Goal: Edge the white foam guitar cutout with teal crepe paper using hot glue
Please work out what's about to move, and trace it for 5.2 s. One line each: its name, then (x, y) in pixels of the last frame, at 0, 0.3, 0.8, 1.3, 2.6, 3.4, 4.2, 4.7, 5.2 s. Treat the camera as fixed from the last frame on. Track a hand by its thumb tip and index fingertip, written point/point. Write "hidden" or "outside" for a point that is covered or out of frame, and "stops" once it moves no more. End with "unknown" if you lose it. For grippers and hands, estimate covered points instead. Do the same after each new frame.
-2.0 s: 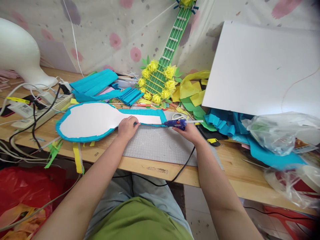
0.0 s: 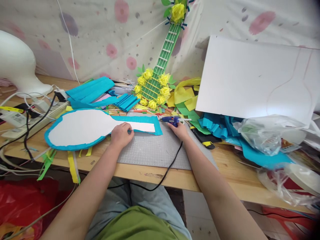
left hand: (131, 131)/(131, 131) (128, 131)/(129, 131) (129, 131)/(129, 131) (131, 131)/(131, 129) (140, 131)/(137, 129) (149, 134)/(146, 126) stops
right hand: (168, 124)/(171, 125) (168, 123)/(171, 125) (166, 117)/(169, 119) (166, 122)/(173, 121) (151, 132)/(151, 131) (154, 136)/(155, 131) (156, 131)/(156, 131) (151, 133)/(153, 128) (150, 133)/(155, 124)

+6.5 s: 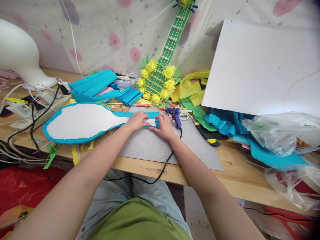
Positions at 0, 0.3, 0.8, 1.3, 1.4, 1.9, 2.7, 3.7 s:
left hand: (151, 124)/(148, 119) (151, 124)/(148, 119) (153, 123)/(148, 120) (152, 124)/(148, 120) (151, 122)/(148, 121) (127, 123)/(129, 109) (117, 127)/(121, 115) (121, 124)/(123, 116)
right hand: (149, 127)/(154, 119) (150, 125)/(154, 119) (153, 124)/(154, 120) (154, 124)/(152, 122) (154, 124)/(152, 122) (157, 120)/(156, 124) (149, 127)/(152, 124) (124, 123)/(126, 123)

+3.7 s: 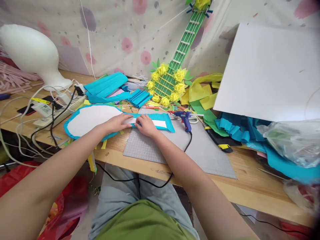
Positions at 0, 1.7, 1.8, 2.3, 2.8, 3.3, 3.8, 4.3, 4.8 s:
right hand: (134, 124)/(136, 124) (135, 122)/(136, 122) (136, 122)/(136, 122) (136, 122)/(137, 120) (126, 127)/(131, 117) (126, 128)/(129, 123) (130, 125)/(132, 122) (129, 124)/(130, 123) (128, 124)/(130, 123)

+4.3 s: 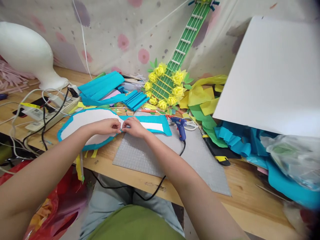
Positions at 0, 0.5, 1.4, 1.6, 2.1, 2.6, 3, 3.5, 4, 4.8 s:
white-handled scissors: (187, 125) (187, 125) (187, 125) (187, 125) (189, 122) (195, 109) (153, 113) (135, 118) (135, 118) (145, 114)
right hand: (122, 130)/(123, 129) (121, 130)/(123, 129) (130, 123)/(129, 121) (179, 103)/(176, 102) (186, 124)/(183, 124) (203, 112)/(204, 107) (163, 113)/(161, 107) (143, 117)/(141, 111) (143, 115)/(140, 111) (144, 117)/(150, 112)

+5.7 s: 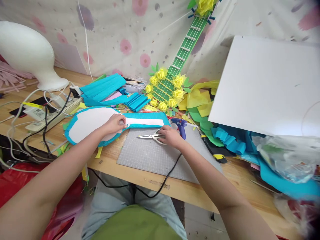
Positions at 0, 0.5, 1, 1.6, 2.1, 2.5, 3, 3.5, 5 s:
white foam guitar cutout with teal edging: (106, 124) (106, 125) (106, 125) (106, 125) (107, 125) (107, 125) (107, 125) (106, 124) (127, 125)
dark blue hot glue gun: (180, 125) (180, 125) (180, 125) (180, 125) (180, 125) (180, 125) (180, 125) (180, 125) (161, 112)
white-handled scissors: (154, 137) (157, 138) (153, 133) (143, 123) (140, 125) (140, 124) (150, 129) (160, 140) (159, 139)
left hand: (127, 125)/(124, 124) (128, 123)/(126, 124) (126, 124)/(125, 125) (126, 125)/(124, 126) (126, 125)/(124, 126) (126, 125)/(124, 126) (129, 119)/(127, 120) (132, 123)/(130, 123) (131, 114)/(132, 112)
right hand: (159, 139)/(158, 135) (167, 137)/(165, 134) (162, 137)/(158, 131) (147, 131)/(149, 122) (140, 131)/(144, 125) (141, 129)/(145, 124) (153, 132)/(156, 129) (170, 138)/(172, 137) (157, 117)/(162, 122)

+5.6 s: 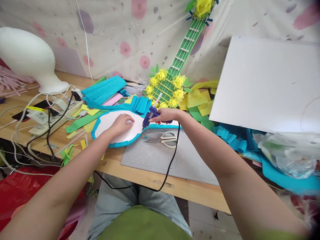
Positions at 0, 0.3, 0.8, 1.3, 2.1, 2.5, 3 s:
dark blue hot glue gun: (151, 115) (149, 116) (150, 114) (153, 114) (171, 115) (173, 119) (175, 121)
left hand: (131, 124)/(134, 123) (131, 124)/(134, 123) (132, 124)/(134, 123) (131, 124)/(134, 123) (148, 127)/(141, 118) (145, 127)/(140, 116) (144, 127)/(141, 117)
right hand: (148, 122)/(157, 123) (147, 123)/(156, 122) (148, 120)/(157, 120) (151, 120)/(160, 120) (165, 116)/(166, 123) (169, 120)/(168, 126) (171, 122)/(170, 128)

